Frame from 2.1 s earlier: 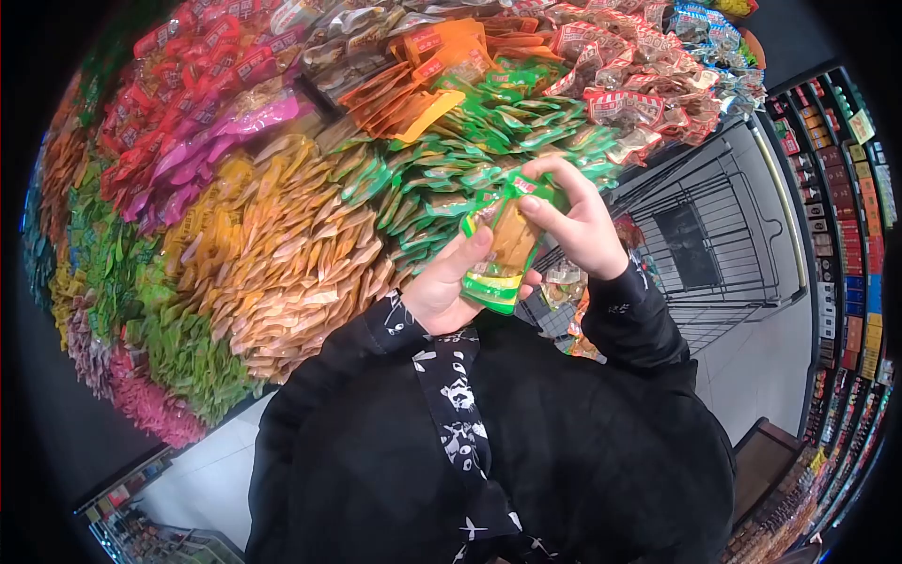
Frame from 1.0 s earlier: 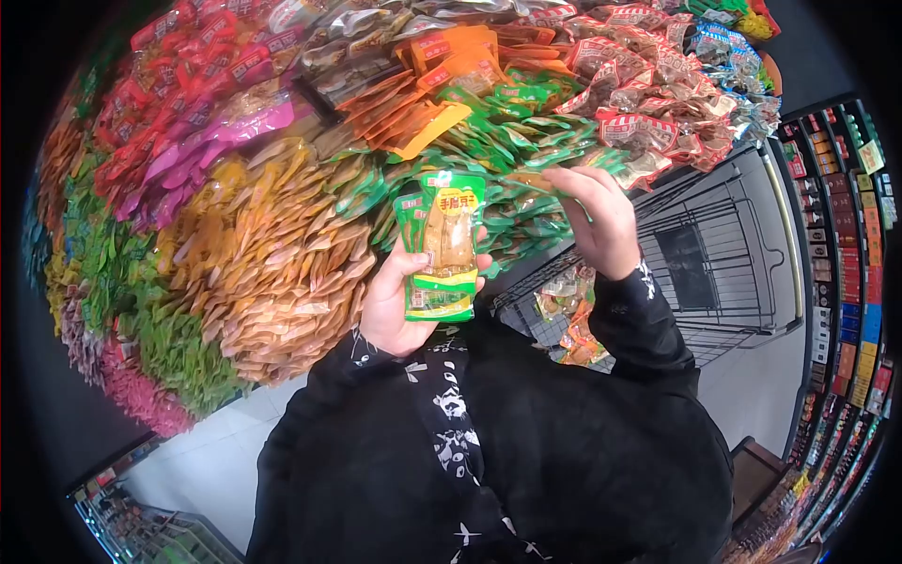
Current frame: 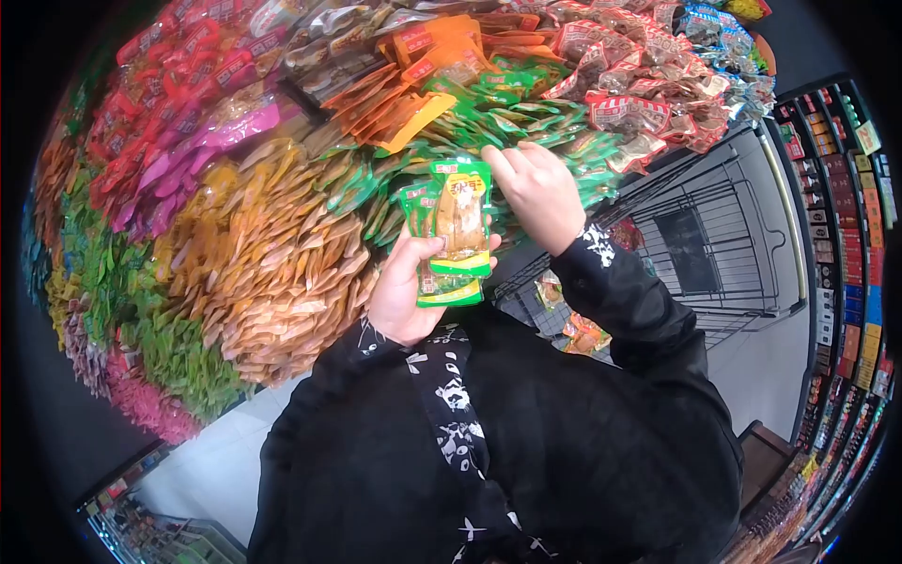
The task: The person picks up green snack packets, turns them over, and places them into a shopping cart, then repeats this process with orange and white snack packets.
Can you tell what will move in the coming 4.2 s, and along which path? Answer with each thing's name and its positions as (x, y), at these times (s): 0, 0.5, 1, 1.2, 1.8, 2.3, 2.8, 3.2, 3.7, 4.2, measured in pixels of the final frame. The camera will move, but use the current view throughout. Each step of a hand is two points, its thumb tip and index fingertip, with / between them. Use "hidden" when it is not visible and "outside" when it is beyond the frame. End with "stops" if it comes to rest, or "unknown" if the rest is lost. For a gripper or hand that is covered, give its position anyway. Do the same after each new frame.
green snack packet: (459, 217) (482, 221) (597, 147) (573, 140) (551, 153) hidden hidden hidden hidden hidden
green snack packet: (443, 282) (458, 280) (478, 255) (468, 255) (466, 252) (509, 236) (559, 135) (533, 161) (511, 157) hidden
green snack packet: hidden hidden (451, 210) (439, 210) (440, 205) (475, 238) (475, 240) (469, 238) (471, 230) (539, 208)
left hand: (442, 240)/(454, 198) (463, 241)/(471, 200) (479, 236)/(486, 210) (465, 234)/(475, 207) (466, 233)/(475, 204) (507, 246)/(514, 219) (479, 241)/(496, 215) (473, 237)/(488, 213) (478, 231)/(490, 203) (518, 225)/(513, 181)
right hand: (505, 185)/(497, 167) (557, 191)/(542, 157) (623, 158)/(629, 133) (605, 150)/(606, 137) (577, 154)/(566, 147) (517, 246)/(503, 188) (603, 143)/(602, 127) (572, 178)/(561, 170) (531, 161)/(526, 157) (578, 207)/(562, 182)

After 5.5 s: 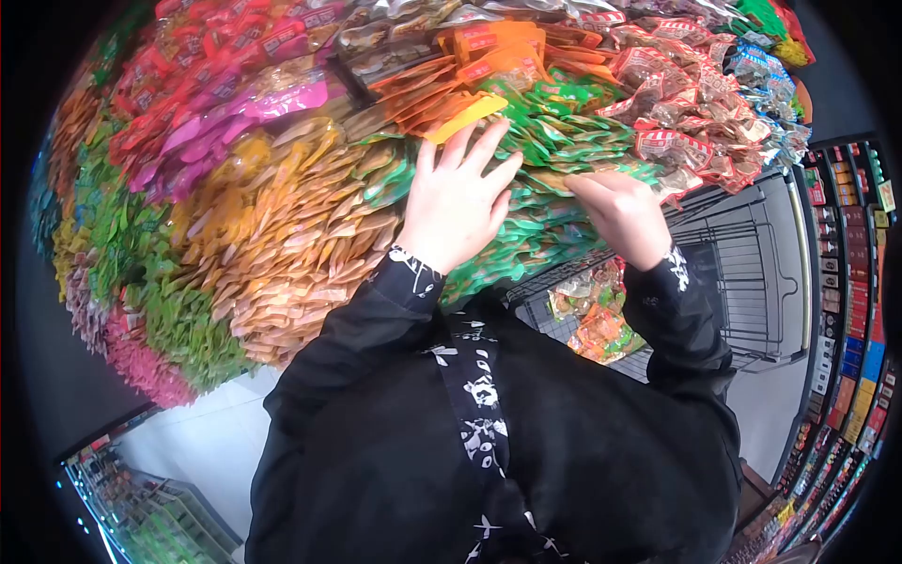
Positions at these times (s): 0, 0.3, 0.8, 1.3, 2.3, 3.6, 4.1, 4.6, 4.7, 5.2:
green snack packet: (550, 180) (528, 185) (527, 173) hidden hidden hidden hidden hidden hidden hidden
left hand: (503, 195)/(517, 158) (495, 201)/(514, 163) (375, 158)/(375, 144) (403, 165)/(384, 139) (443, 218)/(442, 197) (510, 234)/(508, 173) (524, 265)/(510, 200) (520, 254)/(512, 199) (498, 245)/(500, 205) (488, 232)/(494, 220)
right hand: (587, 197)/(573, 180) (560, 199)/(542, 180) (553, 188)/(531, 173) (556, 195)/(533, 172) (585, 338)/(586, 318) (646, 352)/(648, 338) (639, 364)/(641, 352) (643, 369)/(644, 358) (646, 370)/(646, 359) (641, 299)/(648, 283)

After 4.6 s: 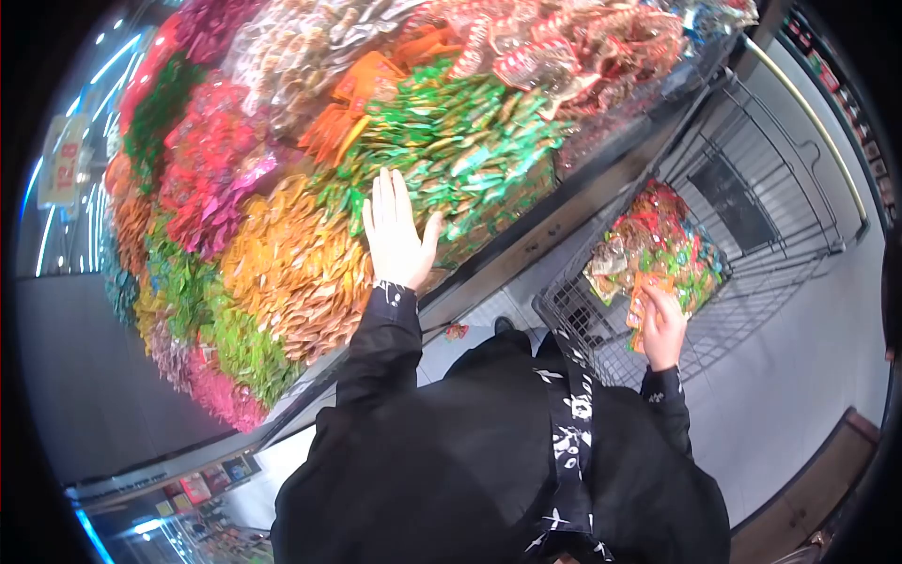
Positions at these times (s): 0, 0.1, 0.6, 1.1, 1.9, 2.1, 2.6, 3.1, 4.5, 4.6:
left hand: (436, 212)/(396, 172) (412, 211)/(390, 180) (403, 205)/(400, 194) (394, 211)/(399, 198) (394, 196)/(386, 181) (392, 180)/(384, 163) (402, 190)/(387, 175) (528, 242)/(534, 228) (633, 310)/(630, 306) (625, 313)/(624, 306)
right hand: (652, 301)/(646, 287) (660, 303)/(654, 290) (551, 203)/(532, 180) (477, 162)/(478, 161) (436, 149)/(431, 147) (427, 159)/(427, 156) (433, 156)/(437, 157) (701, 192)/(695, 174) (660, 329)/(664, 333) (666, 322)/(665, 319)

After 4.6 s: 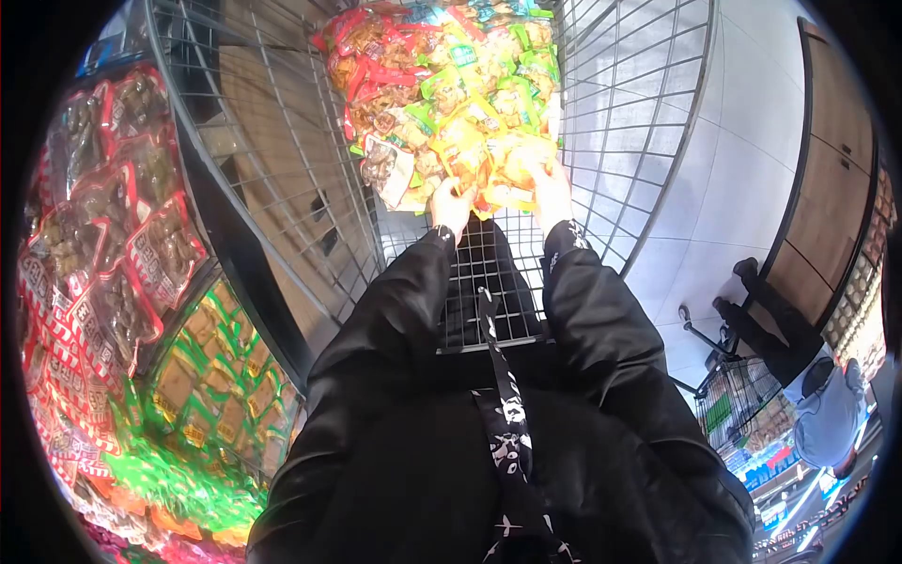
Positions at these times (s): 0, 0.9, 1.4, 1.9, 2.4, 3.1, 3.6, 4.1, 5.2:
bunch of orange snack packets: (505, 169) (509, 207) (524, 222) (368, 519) outside outside outside (221, 556) (245, 562)
left hand: (474, 188)/(465, 180) (468, 150)/(456, 106) (458, 169)/(450, 151) (319, 541)/(331, 486) outside outside outside outside outside
right hand: (528, 160)/(525, 152) (523, 185)/(520, 171) (552, 225)/(558, 179) outside/(289, 511) outside outside outside outside outside

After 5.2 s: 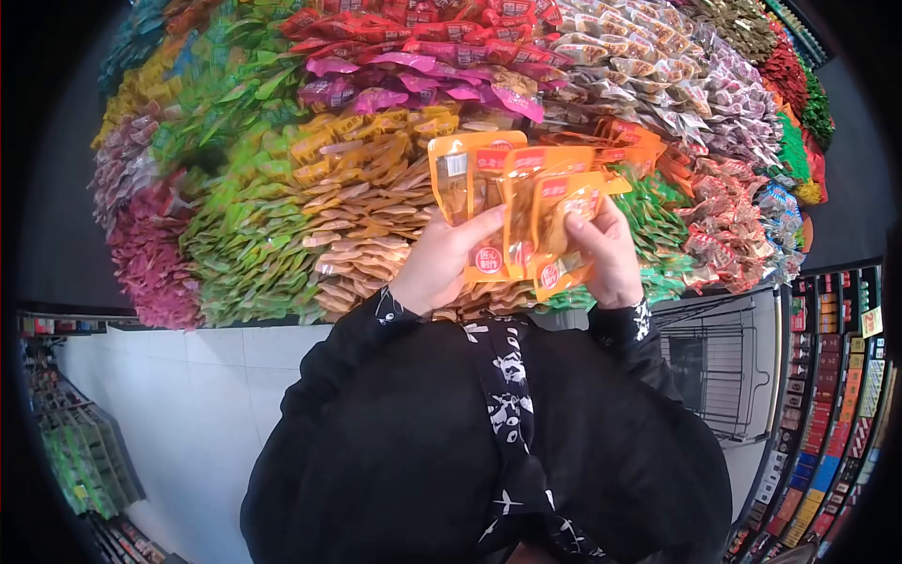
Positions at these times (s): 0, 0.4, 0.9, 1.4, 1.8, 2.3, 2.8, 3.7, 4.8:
bunch of orange snack packets: (524, 214) (513, 198) (525, 204) (539, 212) (546, 218) (539, 228) (553, 210) (505, 201) (542, 266)
left hand: (497, 216)/(508, 189) (473, 199)/(493, 175) (452, 173)/(503, 166) (452, 182)/(501, 173) (471, 230)/(485, 180) (493, 191)/(501, 182) (481, 169)/(526, 165) (518, 247)/(521, 214) (525, 292)/(537, 250)
right hand: (570, 216)/(564, 190) (602, 195)/(593, 169) (545, 205)/(552, 169) (579, 219)/(574, 188) (566, 242)/(572, 195) (549, 257)/(556, 218) (553, 227)/(566, 180) (523, 222)/(528, 191) (558, 292)/(554, 234)

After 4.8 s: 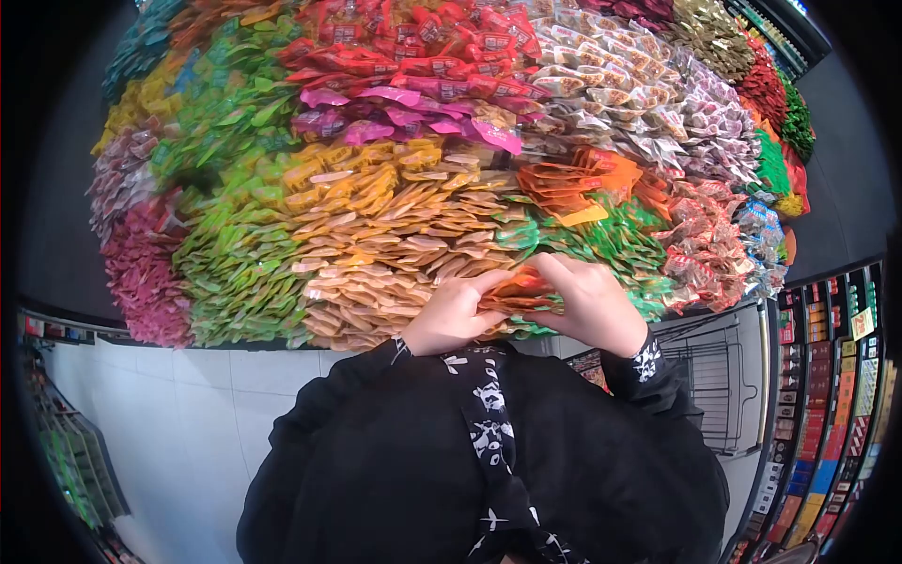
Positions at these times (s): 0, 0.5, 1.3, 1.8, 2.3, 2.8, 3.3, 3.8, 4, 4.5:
bunch of orange snack packets: (519, 292) (543, 239) (554, 188) (518, 187) (510, 174) (516, 175) (510, 170) stops
left hand: (504, 317)/(515, 276) (501, 235)/(509, 194) (503, 196)/(509, 186) (493, 235)/(484, 192) (486, 231)/(475, 201) (489, 219)/(478, 199) (485, 199)/(475, 198) (483, 194)/(471, 196) (485, 198)/(474, 193) (495, 142)/(511, 118)
right hand: (534, 316)/(529, 261) (554, 258)/(559, 228) (575, 205)/(567, 170) (551, 200)/(531, 167) (523, 184)/(508, 159) (537, 174)/(514, 156) (527, 165)/(503, 146) (523, 191)/(501, 155) stops

